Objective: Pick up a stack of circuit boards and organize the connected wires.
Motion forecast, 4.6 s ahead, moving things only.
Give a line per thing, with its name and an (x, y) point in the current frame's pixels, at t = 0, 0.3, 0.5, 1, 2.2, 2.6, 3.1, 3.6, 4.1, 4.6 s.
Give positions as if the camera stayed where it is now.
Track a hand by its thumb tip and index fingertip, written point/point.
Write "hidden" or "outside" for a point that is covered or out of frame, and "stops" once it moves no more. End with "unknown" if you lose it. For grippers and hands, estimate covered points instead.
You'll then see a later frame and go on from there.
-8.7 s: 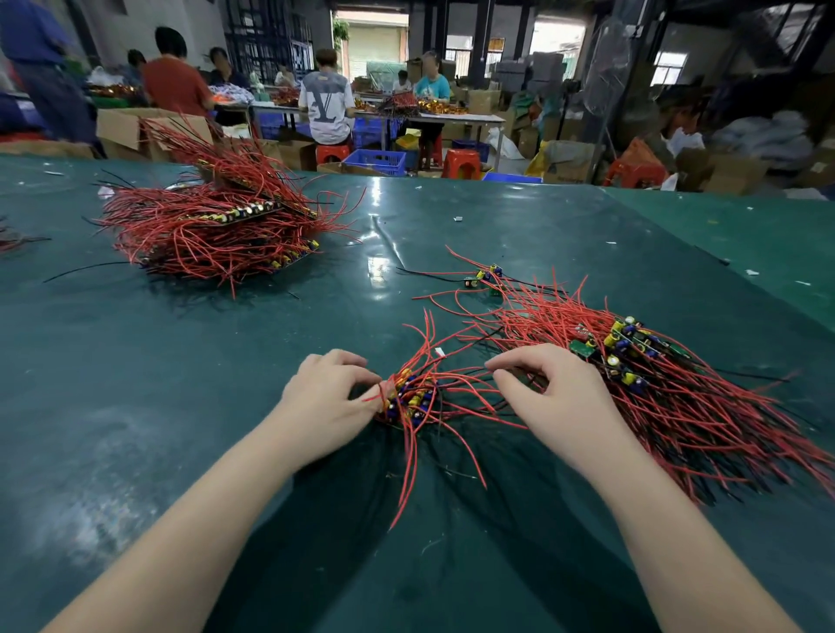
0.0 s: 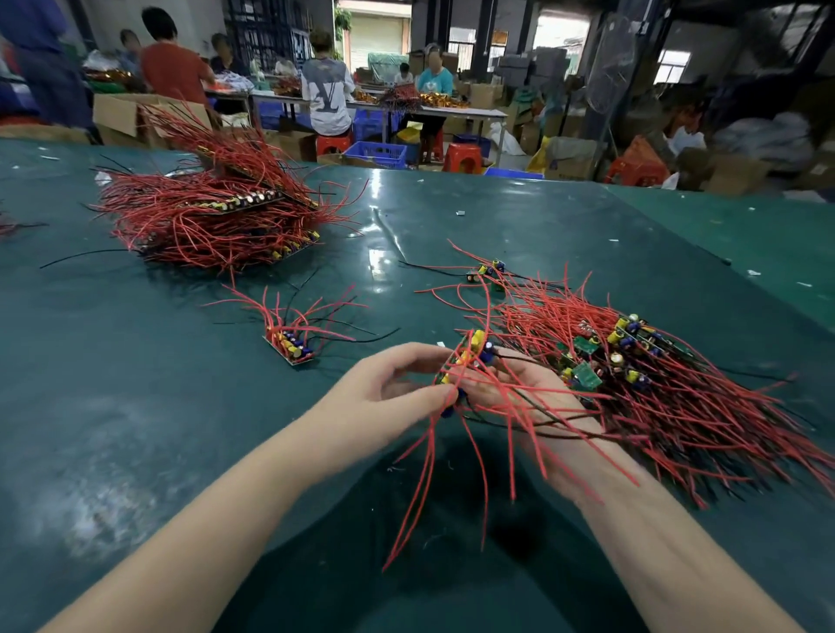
strip of circuit boards with red and black wires: (466, 364) (445, 348) (440, 371) (441, 380) (437, 385) (439, 393) (430, 390) (374, 356) (327, 379) (297, 394)
single small circuit board with wires: hidden hidden hidden hidden hidden hidden (474, 393) (503, 350) (543, 323) (496, 351)
left hand: (452, 392)/(461, 363) (436, 370)/(447, 358) (441, 378)/(451, 377) (444, 388)/(449, 370) (460, 395)/(457, 387) (459, 406)/(462, 395) (448, 399)/(457, 390) (402, 357)/(401, 354) (331, 370)/(347, 341) (423, 375)/(451, 340)

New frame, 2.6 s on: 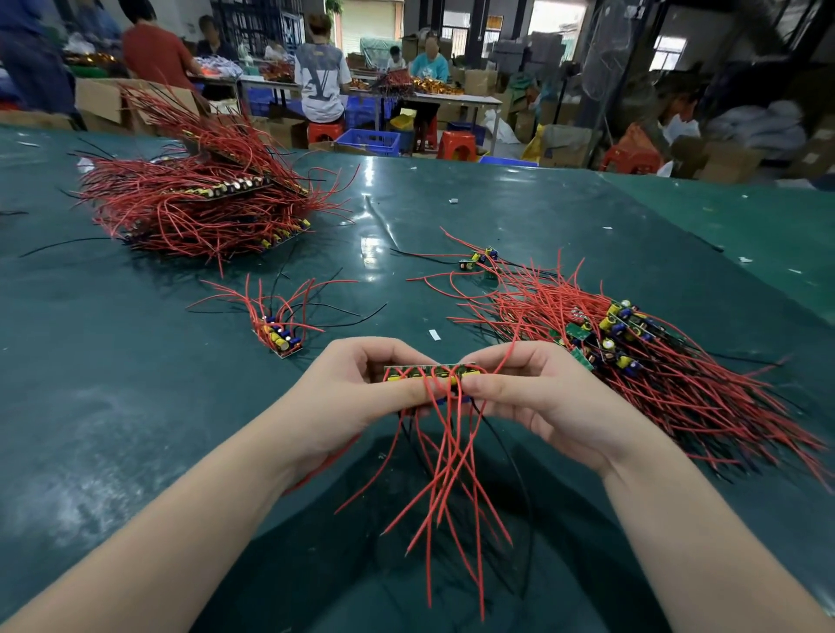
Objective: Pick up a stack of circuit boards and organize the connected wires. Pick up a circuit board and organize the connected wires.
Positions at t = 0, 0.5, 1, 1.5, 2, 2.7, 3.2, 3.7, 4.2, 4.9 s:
strip of circuit boards with red and black wires: (427, 378) (418, 376) (362, 343) (316, 367) (283, 382) stops
single small circuit board with wires: hidden (463, 379) (493, 336) (534, 309) (487, 338) (432, 361) (425, 348) (422, 354) (431, 344) (422, 343)
left hand: (448, 393)/(451, 381) (437, 385)/(447, 376) (392, 345)/(391, 341) (320, 359)/(337, 330) (412, 362)/(441, 326) (419, 359)/(427, 352) (407, 342)/(406, 338) (432, 366)/(430, 349) (416, 344)/(433, 331) (410, 344)/(422, 340)
right hand: (462, 392)/(452, 371) (463, 393)/(453, 373) (500, 341)/(488, 323) (544, 302)/(532, 307) (485, 336)/(488, 335) (429, 371)/(438, 354) (451, 358)/(449, 348) (445, 365)/(447, 360) (464, 350)/(472, 341) (451, 354)/(469, 345)

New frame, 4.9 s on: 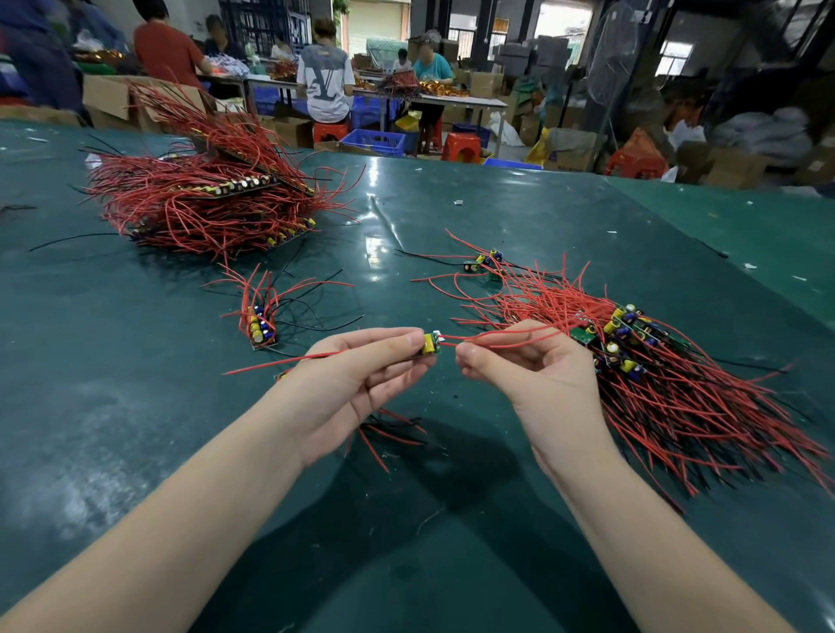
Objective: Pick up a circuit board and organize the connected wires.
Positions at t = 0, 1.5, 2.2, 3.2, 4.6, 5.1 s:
left hand: (418, 343)/(430, 340) (423, 348)/(428, 337) (420, 348)/(430, 339) (407, 336)/(415, 328) stops
right hand: (458, 354)/(476, 346) (480, 345)/(479, 334) (499, 336)/(497, 320) (532, 307)/(527, 320) (550, 296)/(546, 306) (489, 338)/(478, 309)

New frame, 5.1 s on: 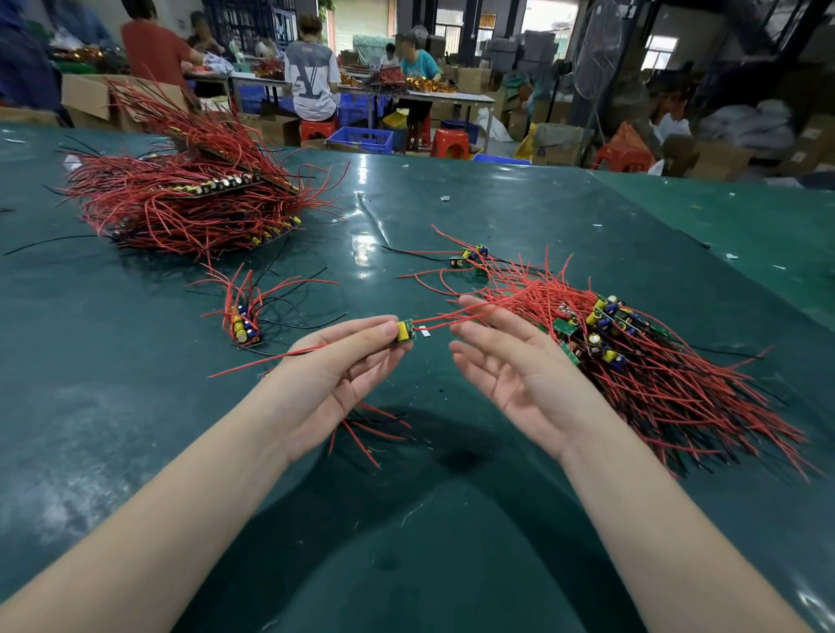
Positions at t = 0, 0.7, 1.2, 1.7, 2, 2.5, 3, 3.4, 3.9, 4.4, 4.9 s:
single small circuit board with wires: (404, 330) (422, 345) (421, 344) (414, 339) (415, 338) (402, 330) (394, 326) (388, 323) (414, 342) (412, 340) (388, 334)
left hand: (389, 332)/(402, 323) (409, 346)/(422, 337) (411, 349)/(416, 335) (402, 342)/(410, 332) (401, 340)/(409, 331) (389, 332)/(401, 325) (381, 327)/(391, 317) (374, 324)/(387, 316) (401, 344)/(409, 333) (401, 341)/(404, 332) (385, 321)/(403, 328)
right hand: (468, 332)/(458, 303) (447, 341)/(449, 326) (456, 338)/(453, 329) (473, 320)/(475, 314) (480, 317)/(490, 311) (503, 308)/(506, 299) (511, 302)/(504, 297) (520, 305)/(518, 295) (519, 308)/(528, 308) (498, 334)/(504, 328) (490, 327)/(506, 315)

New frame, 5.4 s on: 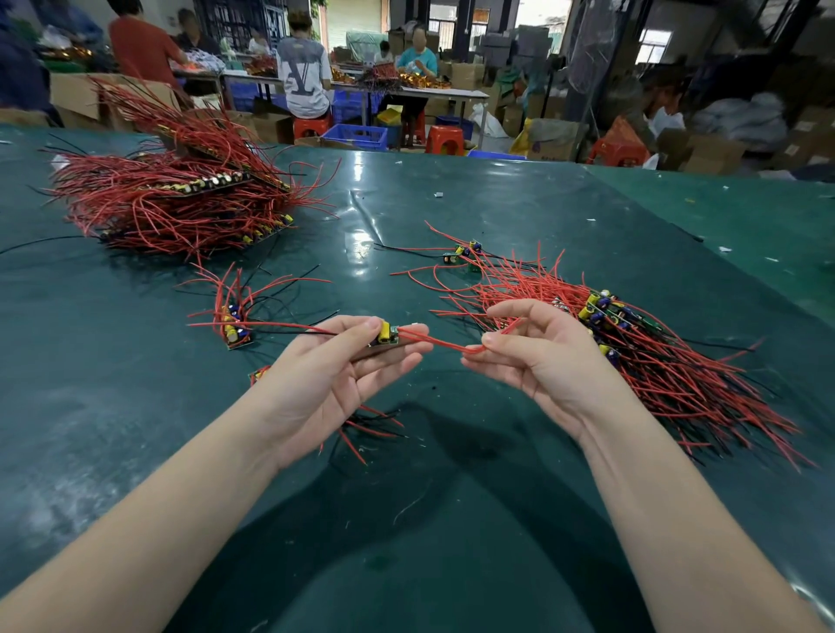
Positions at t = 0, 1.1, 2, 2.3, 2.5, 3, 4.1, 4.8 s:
single small circuit board with wires: (385, 335) (411, 338) (414, 351) (425, 342) (423, 338) (419, 338) (431, 334) (423, 342)
left hand: (381, 324)/(388, 332) (389, 337)/(411, 320) (387, 332)/(398, 329) (389, 333)/(404, 328) (388, 331)/(402, 325) (379, 325)/(394, 316) (345, 300)/(372, 292) (330, 299)/(349, 299)
right hand: (481, 338)/(484, 314) (445, 333)/(427, 320) (421, 360)/(412, 344) (429, 354)/(420, 337) (434, 345)/(420, 335) (428, 346)/(412, 332) (441, 342)/(425, 332) (425, 350)/(419, 339)

